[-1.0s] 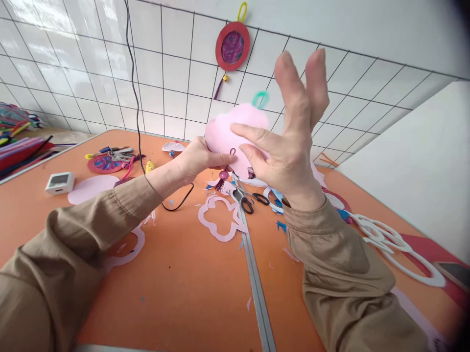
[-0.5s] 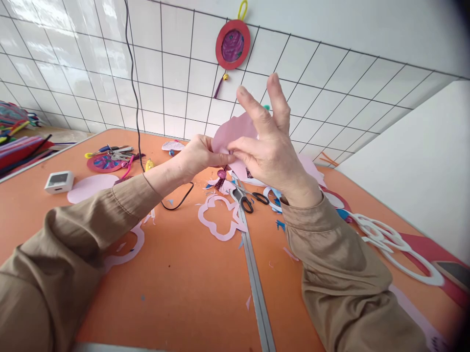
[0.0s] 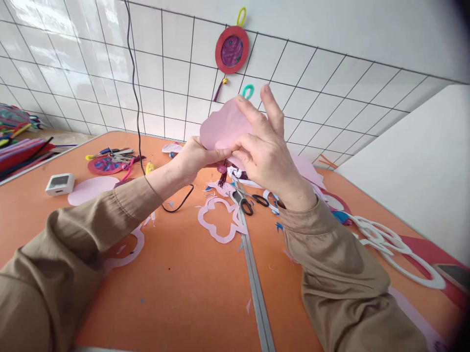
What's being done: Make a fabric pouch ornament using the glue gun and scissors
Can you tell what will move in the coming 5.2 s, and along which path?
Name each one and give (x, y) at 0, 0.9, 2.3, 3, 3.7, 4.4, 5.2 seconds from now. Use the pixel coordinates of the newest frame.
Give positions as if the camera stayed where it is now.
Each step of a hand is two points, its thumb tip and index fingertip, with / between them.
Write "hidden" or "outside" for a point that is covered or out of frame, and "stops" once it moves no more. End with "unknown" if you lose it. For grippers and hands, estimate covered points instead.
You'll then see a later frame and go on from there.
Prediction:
pink cloud-shaped fabric piece with green loop: (226, 127) (220, 114) (227, 116) (230, 118) (233, 124) (232, 131) (230, 137)
dark red tassel with pink bead: (222, 170) (219, 164) (221, 163) (214, 161) (222, 168) (223, 172) (225, 175)
left hand: (242, 152)/(231, 151) (230, 136)/(224, 141) (229, 138)/(225, 141) (237, 143)/(226, 149) (236, 147)/(229, 150) (242, 151)/(231, 156) (242, 160)/(233, 161)
right hand: (231, 145)/(235, 158) (232, 146)/(220, 138) (270, 119)/(255, 108) (222, 145)/(236, 153) unknown

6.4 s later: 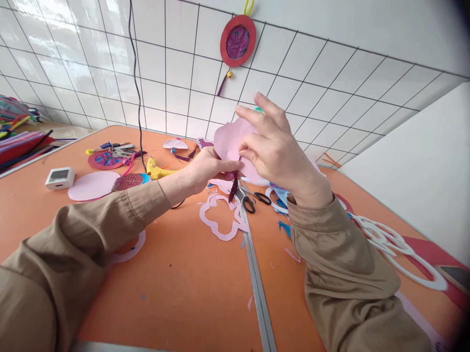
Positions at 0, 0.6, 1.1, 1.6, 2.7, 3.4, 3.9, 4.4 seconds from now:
pink cloud-shaped fabric piece with green loop: (234, 143) (232, 137) (231, 127) (234, 129) (237, 137) (238, 135) (242, 127) (240, 117)
dark red tassel with pink bead: (234, 180) (235, 176) (233, 171) (233, 173) (230, 175) (228, 172) (227, 168) (226, 164)
left hand: (243, 165)/(241, 164) (245, 161)/(239, 157) (241, 151)/(236, 147) (244, 156)/(239, 150) (248, 165)/(236, 162) (253, 163)/(238, 155) (248, 154)/(235, 153) (243, 146)/(233, 147)
right hand: (239, 145)/(239, 156) (242, 144)/(245, 154) (242, 146)/(238, 156) (235, 148)/(242, 157) (237, 148)/(239, 161) (239, 147)/(234, 106) (261, 128)/(273, 85) (240, 137)/(231, 124)

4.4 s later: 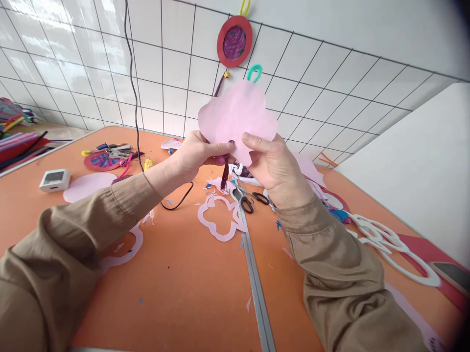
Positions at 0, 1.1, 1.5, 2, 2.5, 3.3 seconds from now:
left hand: (240, 147)/(231, 148) (227, 154)/(235, 155) (228, 153)/(229, 156) (240, 153)/(236, 147) (235, 152)/(234, 147) (234, 149)/(231, 144)
right hand: (237, 138)/(228, 125) (231, 138)/(243, 135) (231, 141)/(244, 133) (226, 140)/(234, 138) (238, 132)/(247, 128) (255, 128)/(285, 73)

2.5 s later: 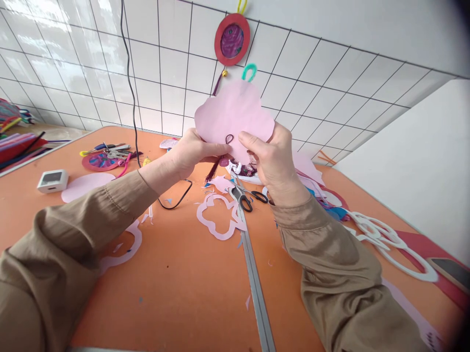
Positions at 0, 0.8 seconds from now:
right hand: (235, 130)/(245, 127) (253, 126)/(281, 71)

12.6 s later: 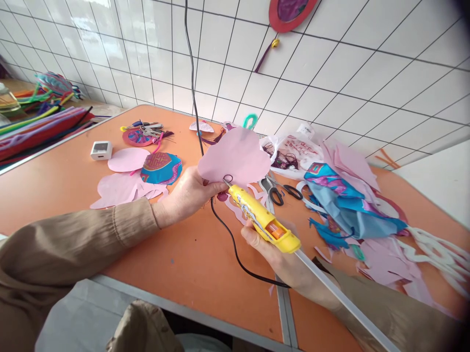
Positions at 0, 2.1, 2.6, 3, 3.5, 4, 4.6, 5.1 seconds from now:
pink cloud-shaped fabric piece with green loop: (235, 157) outside hidden (238, 102) (286, 125) (280, 131) (277, 132) (282, 129)
dark red tassel with pink bead: (222, 196) (151, 80) (142, 24) (220, 166) (261, 177) stops
yellow hot glue gun: (264, 218) (220, 127) (169, 140) stops
left hand: (231, 185)/(225, 191) (158, 41)/(144, 38) outside (245, 145)/(237, 151) (290, 164)/(275, 172) (288, 165)/(268, 174) (280, 163)/(266, 173) (284, 168)/(270, 175)
right hand: (242, 227)/(249, 235) (208, 145)/(209, 131) (165, 135)/(168, 131) (256, 148)/(262, 153) (353, 110)/(358, 74) (281, 140)/(324, 70) (269, 155)/(302, 82) (274, 148)/(304, 81)

